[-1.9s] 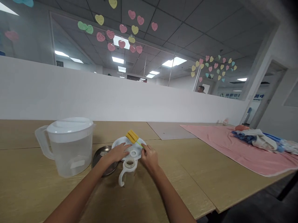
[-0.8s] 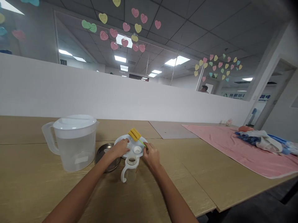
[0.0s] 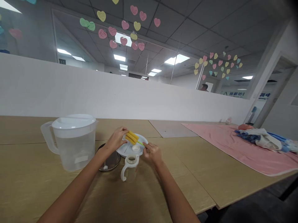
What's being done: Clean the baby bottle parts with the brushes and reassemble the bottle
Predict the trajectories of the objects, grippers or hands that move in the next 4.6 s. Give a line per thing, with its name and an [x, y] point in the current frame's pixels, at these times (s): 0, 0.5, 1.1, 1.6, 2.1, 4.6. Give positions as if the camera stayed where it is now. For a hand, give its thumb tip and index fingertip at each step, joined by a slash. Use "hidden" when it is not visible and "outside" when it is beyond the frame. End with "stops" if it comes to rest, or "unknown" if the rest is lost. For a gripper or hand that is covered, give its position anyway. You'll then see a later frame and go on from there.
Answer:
clear dome bottle cap: [124, 137] [125, 143] [128, 136] [124, 128] [122, 135] [107, 148]
left hand: [126, 141]/[130, 133] [121, 144]/[129, 139] [136, 133]/[135, 131] [127, 131]/[128, 115] [121, 138]/[129, 123] [128, 148]/[127, 151]

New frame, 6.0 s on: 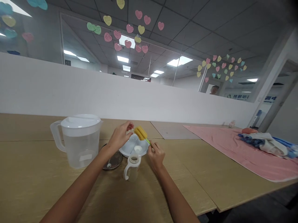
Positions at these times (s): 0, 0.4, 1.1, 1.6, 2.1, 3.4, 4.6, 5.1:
clear silicone nipple: [131, 130] [132, 129] [134, 129] [128, 134] [113, 149] hidden hidden hidden
white screw collar ring: [138, 149] [138, 149] [138, 149] [138, 149] [138, 149] hidden [132, 127] [130, 132]
left hand: [132, 132]/[134, 128] [131, 130]/[133, 127] [135, 129]/[133, 128] [131, 133]/[127, 133] [107, 153]/[109, 154] unknown

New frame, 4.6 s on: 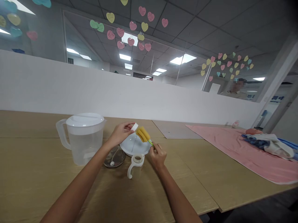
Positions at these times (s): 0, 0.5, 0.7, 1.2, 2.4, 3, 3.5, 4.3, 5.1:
yellow sponge brush with green handle: [148, 139] [146, 141] [146, 141] [146, 141] [148, 139] [145, 138] [141, 141] [142, 143] [154, 140]
baby bottle with white handle: [137, 165] [137, 165] [137, 165] [137, 165] [138, 167] [128, 131] [126, 130] [127, 132] [138, 137]
white screw collar ring: [135, 127] [133, 132] [127, 131] hidden [108, 156] stops
left hand: [135, 131]/[136, 124] [132, 136]/[136, 127] [126, 136]/[129, 128] [113, 149]/[112, 148] [140, 172]/[137, 161] [130, 135]/[131, 123] [127, 135]/[136, 130] [132, 136]/[136, 133] [141, 137]/[137, 130]
right hand: [154, 146]/[151, 144] [153, 147]/[149, 144] [153, 147]/[149, 144] [153, 146]/[149, 144] [154, 146]/[150, 144] [150, 145]/[147, 139] [152, 143]/[147, 140] [153, 147]/[151, 142] [159, 149]/[159, 144]

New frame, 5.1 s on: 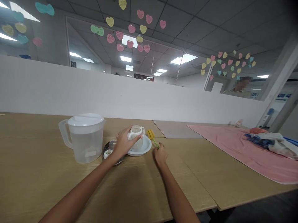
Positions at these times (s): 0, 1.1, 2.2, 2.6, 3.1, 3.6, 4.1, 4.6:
yellow sponge brush with green handle: [154, 139] [152, 142] [153, 146] stops
baby bottle with white handle: [136, 136] [133, 163] stops
clear spout with weighted straw: hidden hidden [118, 137] [130, 138] [131, 144] stops
thin wire straw brush: [130, 143] [130, 143] [130, 143] [146, 136] [144, 133] [137, 139] [135, 140] [135, 141]
left hand: [140, 136]/[136, 129] [120, 149]/[120, 150] [115, 142]/[118, 141] [130, 138]/[132, 136] [132, 145]/[133, 146] [132, 147]/[133, 150] stops
right hand: [158, 148]/[159, 144] [156, 148]/[157, 146] [143, 137]/[141, 135] [150, 137]/[147, 136] [146, 139]/[144, 137] [142, 143]/[141, 141] stops

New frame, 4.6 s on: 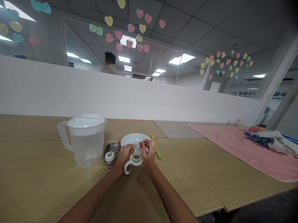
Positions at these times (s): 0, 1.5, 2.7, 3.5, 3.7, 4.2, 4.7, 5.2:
right hand: [143, 143]/[142, 143] [145, 144]/[142, 149] [145, 145]/[140, 148] [141, 146]/[138, 145] [142, 144]/[141, 149] [137, 146]/[141, 152] [137, 145]/[142, 153] [137, 144]/[140, 153]

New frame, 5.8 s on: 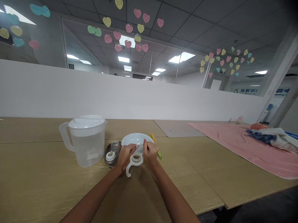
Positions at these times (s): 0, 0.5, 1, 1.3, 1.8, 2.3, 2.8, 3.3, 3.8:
clear spout with weighted straw: [137, 146] [139, 146] [138, 147] [138, 148] [140, 147] [139, 144] [140, 148] [144, 144] [147, 142]
thin wire straw brush: [142, 144] [146, 142] [178, 138] [148, 142] [145, 143] hidden hidden hidden hidden
left hand: [137, 147]/[139, 150] [139, 147]/[142, 150] [138, 147]/[140, 149] [138, 147]/[141, 149] [138, 147]/[141, 150] [137, 147]/[139, 147] [136, 170]/[135, 153] [133, 164]/[134, 150] [135, 163]/[136, 151]
right hand: [145, 141]/[144, 151] [154, 136]/[152, 147] [184, 134]/[175, 141] [155, 138]/[153, 146] [147, 142]/[146, 143] [141, 143]/[139, 144] [142, 145]/[139, 147] [144, 141]/[145, 137] [148, 136]/[151, 134]

